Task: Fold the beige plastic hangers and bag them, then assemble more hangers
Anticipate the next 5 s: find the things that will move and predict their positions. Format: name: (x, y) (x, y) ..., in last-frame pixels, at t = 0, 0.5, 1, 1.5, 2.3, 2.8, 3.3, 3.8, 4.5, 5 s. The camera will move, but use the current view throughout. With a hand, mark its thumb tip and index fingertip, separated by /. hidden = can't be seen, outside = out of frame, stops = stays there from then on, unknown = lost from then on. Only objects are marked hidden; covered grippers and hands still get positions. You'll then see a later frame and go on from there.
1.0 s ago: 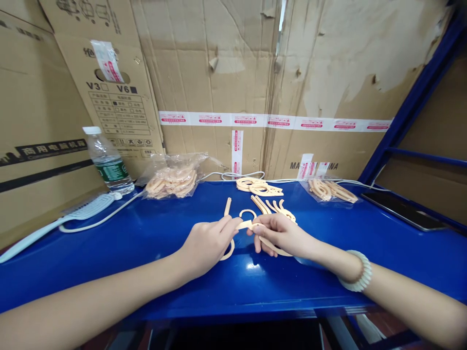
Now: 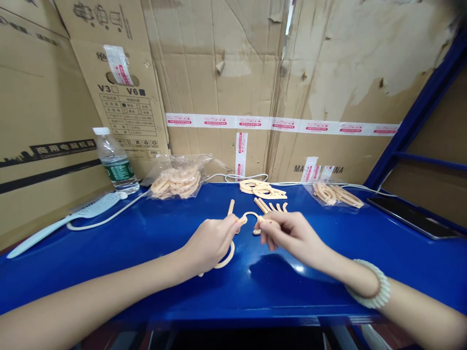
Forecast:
beige curved hanger arm: (235, 227) (220, 232) (229, 230) (233, 232) (224, 225) (227, 225) (227, 218) (229, 217) (230, 214) (230, 211)
beige hanger hook: (230, 254) (237, 231) (248, 219) hidden hidden (261, 247) (260, 226) (258, 225) (254, 221) (254, 215)
small beige hanger clip: (266, 222) (286, 211) hidden hidden hidden hidden hidden hidden hidden hidden
left hand: (239, 224)/(241, 235) (229, 206)/(232, 209) (231, 207)/(231, 208) (237, 210)/(231, 207) (241, 251)/(239, 257) (236, 249)/(237, 261) (230, 223)/(235, 221) (228, 231)/(237, 226) (238, 231)/(238, 229) (235, 232)/(240, 223)
right hand: (261, 224)/(263, 241) (287, 208)/(280, 212) (280, 216)/(265, 209) (254, 253)/(253, 248) (250, 268)/(256, 256) (248, 270)/(252, 259) (258, 227)/(258, 227) (257, 236)/(253, 233) (255, 229)/(251, 221) (297, 235)/(277, 222)

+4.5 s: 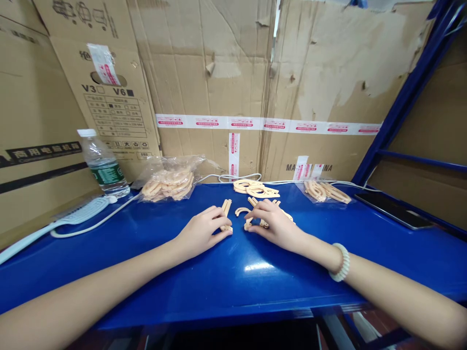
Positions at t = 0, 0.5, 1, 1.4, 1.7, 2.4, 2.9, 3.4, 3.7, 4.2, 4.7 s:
beige curved hanger arm: (254, 206) (254, 206) (254, 206) (254, 206) (255, 205) (255, 205) (263, 211) stops
beige hanger hook: (247, 220) (247, 214) (247, 214) (247, 214) (247, 214) (247, 209) stops
left hand: (232, 230)/(232, 228) (229, 232)/(234, 222) (226, 226)/(232, 227) (226, 226)/(233, 225) (238, 258)/(253, 236) (238, 256)/(250, 241) (237, 257)/(247, 255) (235, 257)/(245, 255) (235, 257)/(245, 255) (235, 255)/(244, 254) (230, 227)/(231, 222)
right hand: (248, 227)/(245, 220) (289, 231)/(270, 220) (294, 219)/(279, 211) (280, 216)/(266, 201) (270, 230)/(259, 228) (268, 225)/(261, 224) (288, 186)/(288, 190) (269, 196)/(265, 188) (268, 198)/(261, 185) (267, 181)/(268, 180) (268, 185)/(269, 187)

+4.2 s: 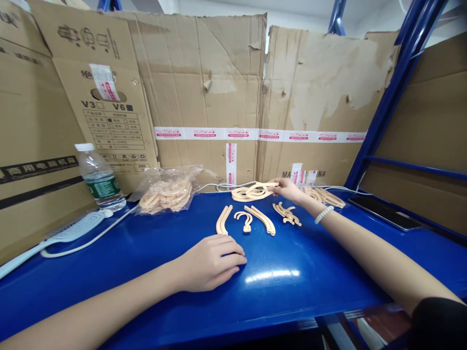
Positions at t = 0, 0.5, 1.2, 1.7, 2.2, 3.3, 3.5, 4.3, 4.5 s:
beige folding hanger: (258, 191) (258, 208) (242, 239) (235, 251) (223, 269) (222, 284) (222, 284) (221, 266) (226, 267)
small beige hanger clip: hidden hidden (270, 220) (266, 202) (264, 224) (268, 233) (270, 240) (286, 199) (285, 208)
left hand: (237, 267)/(246, 265) (231, 238)/(232, 232) (229, 227)/(227, 231) (234, 229)/(236, 236) (247, 251)/(243, 251) (247, 253)/(237, 274) (246, 253)/(237, 274) (241, 240)/(241, 239) (240, 239)/(239, 235)
right hand: (264, 189)/(266, 188) (267, 194)/(267, 196) (255, 235)/(257, 235) (261, 219)/(265, 219) (251, 247)/(254, 241) (249, 252)/(247, 253) (253, 248)/(250, 257) (296, 208)/(285, 199) (293, 212)/(285, 206)

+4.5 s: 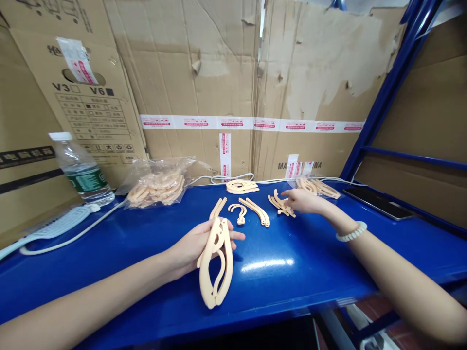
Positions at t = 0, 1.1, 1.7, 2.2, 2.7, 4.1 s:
beige folding hanger: (216, 262) (229, 243) (226, 239) (225, 238) (224, 237) (215, 231)
beige curved hanger arm: hidden (244, 218) (263, 217) (264, 215) (264, 214) (265, 209)
left hand: (232, 232)/(232, 228) (233, 229)/(241, 229) (228, 220)/(232, 233) (228, 219)/(232, 232) (227, 217)/(230, 229) (217, 215)/(224, 227)
right hand: (288, 203)/(279, 198) (241, 257)/(238, 260) (249, 248)/(248, 254) (249, 245)/(247, 251) (248, 243)/(247, 249) (277, 220)/(266, 226)

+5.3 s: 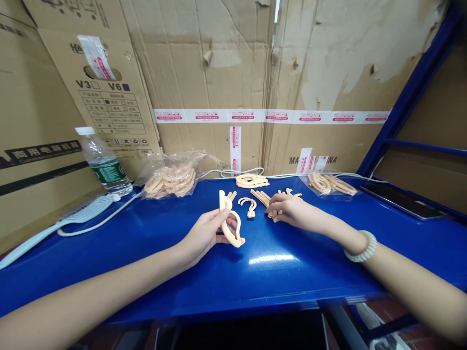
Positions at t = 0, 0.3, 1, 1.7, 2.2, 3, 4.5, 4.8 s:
beige folding hanger: (228, 224) (228, 225) (230, 230) (230, 222) (234, 222) (235, 234) (228, 235) (229, 229)
beige hanger hook: (238, 220) (239, 221) (250, 243) (249, 255) (238, 251) (224, 264) (239, 218) (250, 216)
left hand: (230, 209)/(238, 220) (234, 208)/(238, 221) (240, 215)/(238, 219) (237, 219)/(242, 224) (234, 223)/(240, 214) (242, 231)/(231, 237) (227, 212)/(225, 206) (225, 211)/(221, 189)
right hand: (273, 217)/(267, 217) (267, 212)/(260, 203) (259, 234)/(245, 231) (259, 222)/(249, 212) (257, 212)/(254, 218) (254, 230)/(261, 243) (249, 257)/(244, 250) (253, 247)/(251, 243)

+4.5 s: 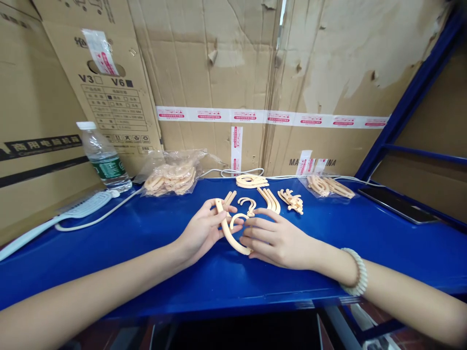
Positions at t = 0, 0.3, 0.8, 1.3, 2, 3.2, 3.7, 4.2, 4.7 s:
beige folding hanger: (228, 233) (230, 228) (221, 222) (223, 222) (216, 204) (221, 200) (217, 196) stops
beige hanger hook: (239, 217) (251, 216) (271, 214) (262, 239) (264, 212) (250, 203) stops
left hand: (227, 211)/(226, 205) (226, 209)/(222, 188) (247, 243)/(245, 246) (244, 242)/(242, 251) (213, 207)/(219, 214) (238, 244)/(242, 211) (237, 229)/(235, 205) (235, 229)/(239, 208) (235, 229)/(239, 211)
right hand: (248, 255)/(244, 248) (253, 245)/(250, 241) (250, 256)/(254, 245) (248, 263)/(253, 251) (256, 219)/(254, 214) (271, 210)/(269, 206) (268, 209)/(265, 206) (295, 215)/(282, 207) (284, 197)/(278, 192)

